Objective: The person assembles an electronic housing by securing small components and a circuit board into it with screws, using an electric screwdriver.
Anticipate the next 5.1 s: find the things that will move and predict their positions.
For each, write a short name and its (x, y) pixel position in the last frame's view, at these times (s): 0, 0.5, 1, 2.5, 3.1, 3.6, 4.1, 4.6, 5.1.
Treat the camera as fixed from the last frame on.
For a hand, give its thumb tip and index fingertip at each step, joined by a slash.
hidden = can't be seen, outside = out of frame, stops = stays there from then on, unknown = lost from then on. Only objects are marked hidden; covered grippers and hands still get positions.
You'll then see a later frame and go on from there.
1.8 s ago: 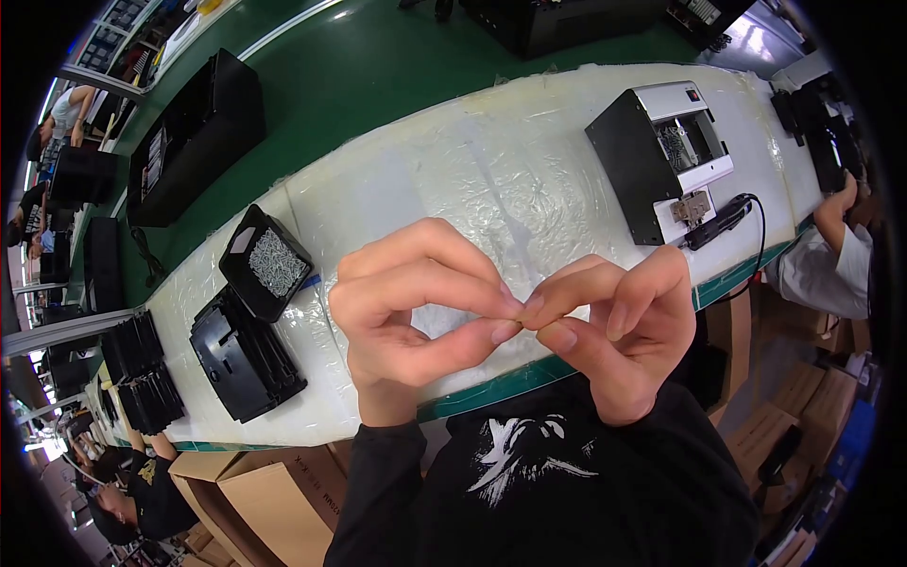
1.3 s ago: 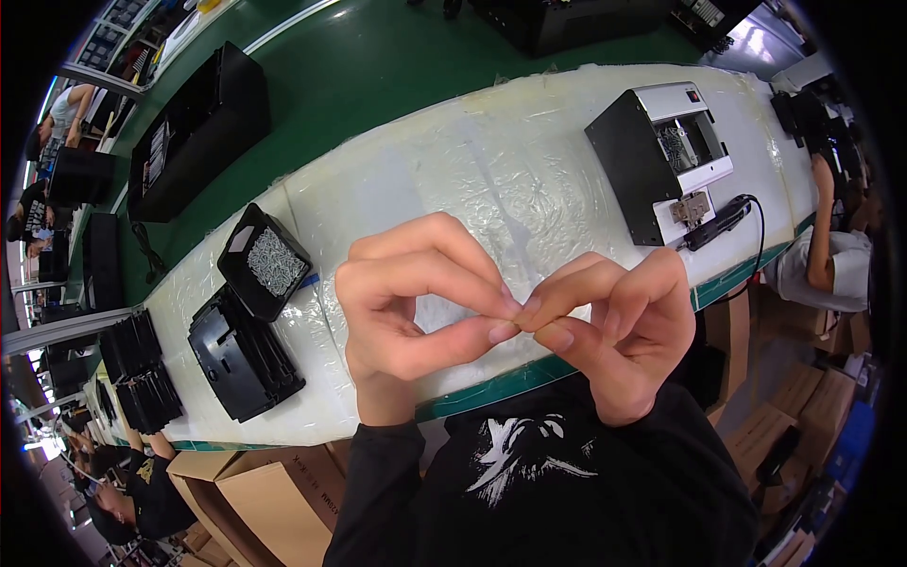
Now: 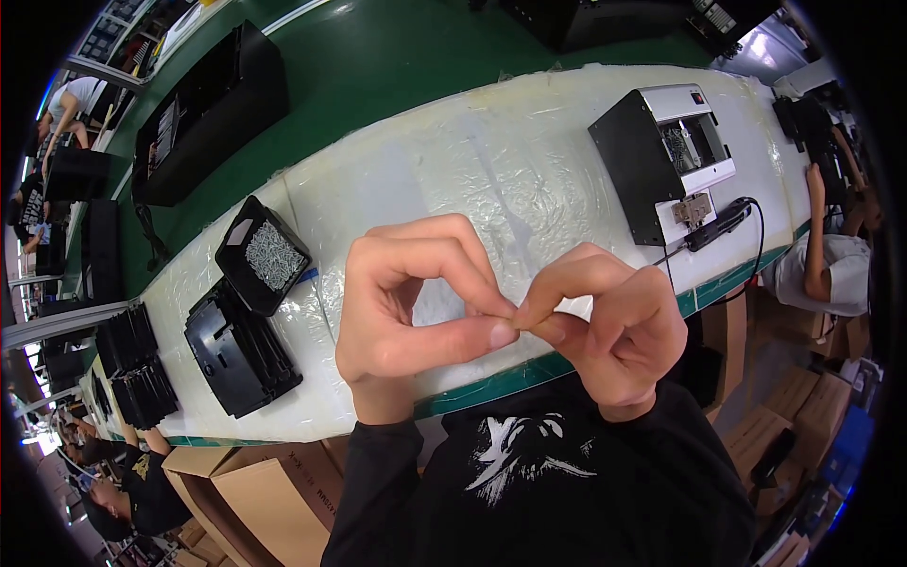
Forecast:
small silver screw: (514, 323) (500, 307) (518, 336) hidden hidden hidden (544, 283) hidden hidden
left hand: (498, 336)/(499, 314) (480, 316)/(479, 299) (504, 344)/(486, 318) (505, 379)/(495, 343) (506, 376)/(496, 344) (502, 377)/(492, 347) (519, 327)/(521, 301) (414, 252)/(436, 276) (421, 258)/(405, 229)
right hand: (547, 308)/(585, 324) (530, 347)/(595, 341) (523, 330)/(570, 331) (538, 370)/(589, 363) (519, 358)/(601, 351) (510, 355)/(607, 348) (555, 295)/(629, 296) (527, 329)/(586, 303) (496, 337)/(528, 323)

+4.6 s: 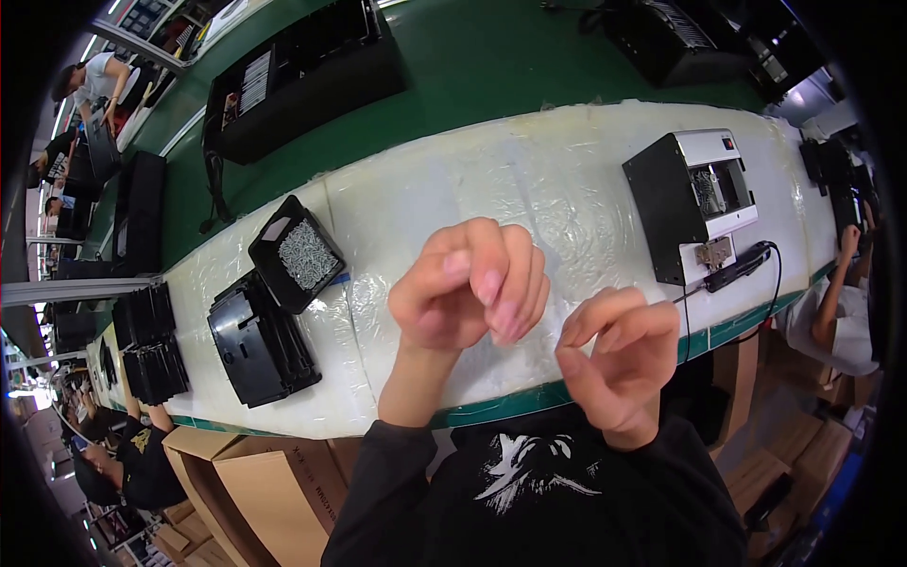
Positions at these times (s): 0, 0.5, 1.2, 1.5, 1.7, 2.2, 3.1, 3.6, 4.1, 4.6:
left hand: (468, 274)/(484, 297) (474, 280)/(461, 251) (452, 263)/(489, 271) (438, 281)/(485, 289) (432, 286)/(480, 291) (443, 318)/(483, 298) (449, 322)/(481, 303) (457, 319)/(490, 301) (439, 316)/(479, 299) (436, 259)/(465, 255)
right hand: (553, 353)/(610, 335) (524, 358)/(557, 347) (527, 360)/(575, 363) (526, 368)/(581, 373) (523, 367)/(584, 371) (526, 355)/(593, 344) (533, 353)/(591, 330) (528, 362)/(586, 347) (518, 363)/(572, 355) (490, 358)/(523, 352)

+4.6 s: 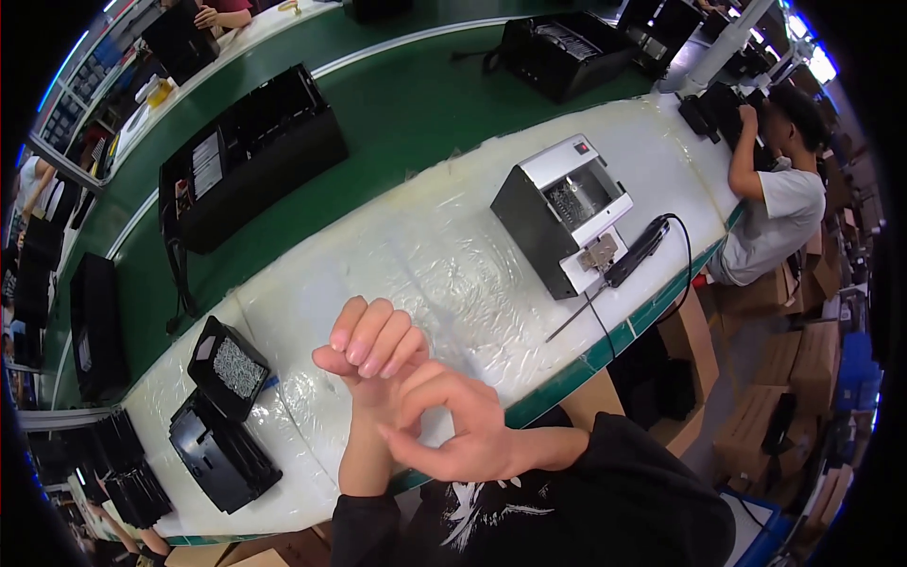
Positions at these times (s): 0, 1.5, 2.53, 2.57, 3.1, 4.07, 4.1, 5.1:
left hand: (312, 361)/(335, 351) (401, 266)/(402, 253) (413, 276)/(403, 260) (412, 276)/(403, 259) (410, 274)/(402, 258) (406, 276)/(400, 268) (404, 276)/(398, 269) (399, 265)/(394, 257)
right hand: (386, 426)/(405, 416) (412, 258)/(414, 254) (409, 263)/(412, 261) (409, 263)/(412, 261) (411, 259)/(412, 258) (412, 262)/(410, 265) (410, 264)/(409, 266) (419, 257)/(417, 261)

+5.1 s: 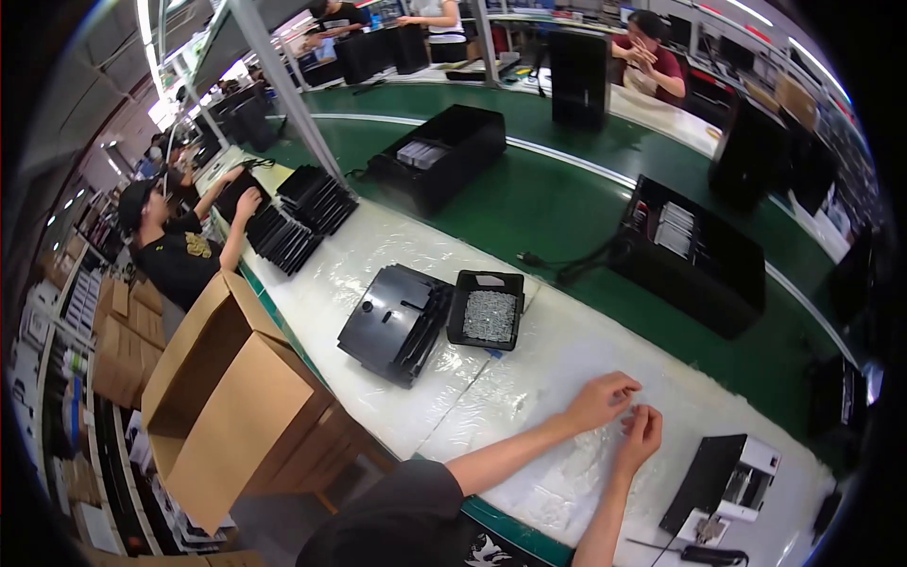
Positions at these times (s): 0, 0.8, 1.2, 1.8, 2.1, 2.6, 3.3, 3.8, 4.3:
left hand: (632, 399)/(635, 392) (632, 408)/(634, 402) (633, 410)/(636, 403) (624, 409)/(631, 401) (625, 407)/(632, 400) (626, 409)/(632, 403) (629, 408)/(632, 400) (489, 293)/(495, 295) (473, 317)/(470, 302)
right hand: (644, 409)/(639, 409) (654, 412)/(647, 407) (651, 413)/(645, 409) (641, 412)/(639, 408) (642, 412)/(639, 408) (642, 411)/(639, 409) (641, 411)/(639, 408) (631, 407)/(630, 406) (625, 404)/(626, 403)

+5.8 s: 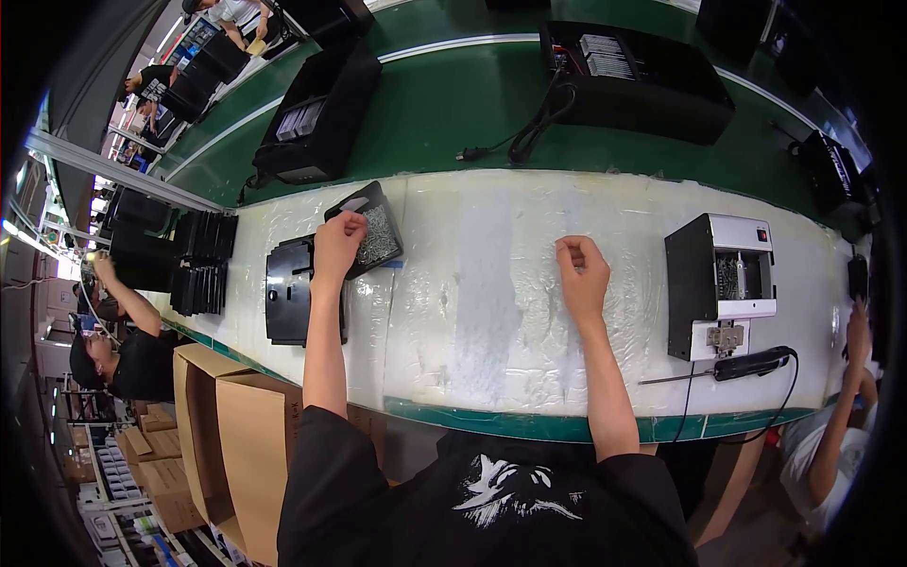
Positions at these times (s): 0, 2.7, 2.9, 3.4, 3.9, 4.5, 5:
left hand: (362, 228)/(361, 221) (364, 241)/(360, 219) (372, 244)/(364, 219) (364, 230)/(368, 226) stops

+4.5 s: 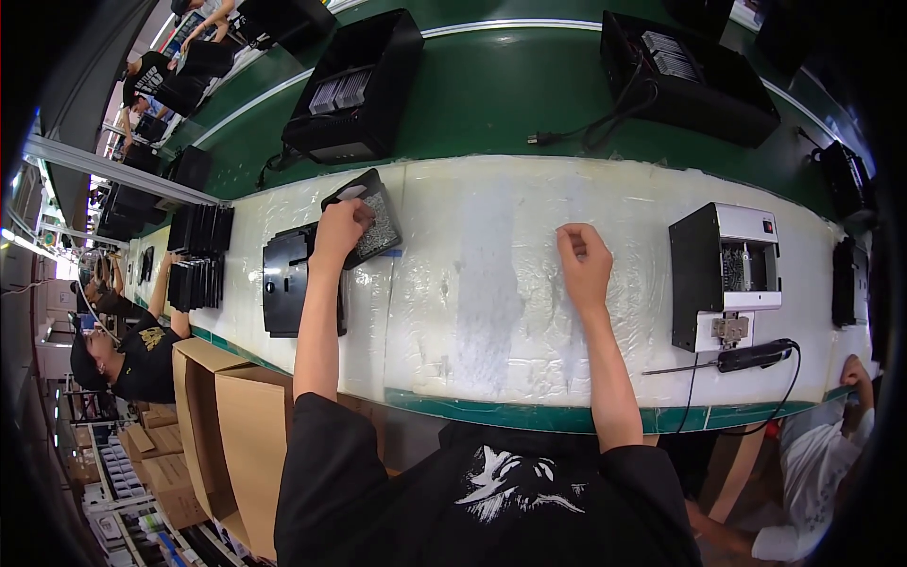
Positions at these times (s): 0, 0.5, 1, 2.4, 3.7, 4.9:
left hand: (364, 220)/(367, 214) (363, 221)/(368, 212) (364, 222)/(367, 210) (357, 207)/(355, 199) (366, 226)/(364, 214) (345, 220)/(345, 211)

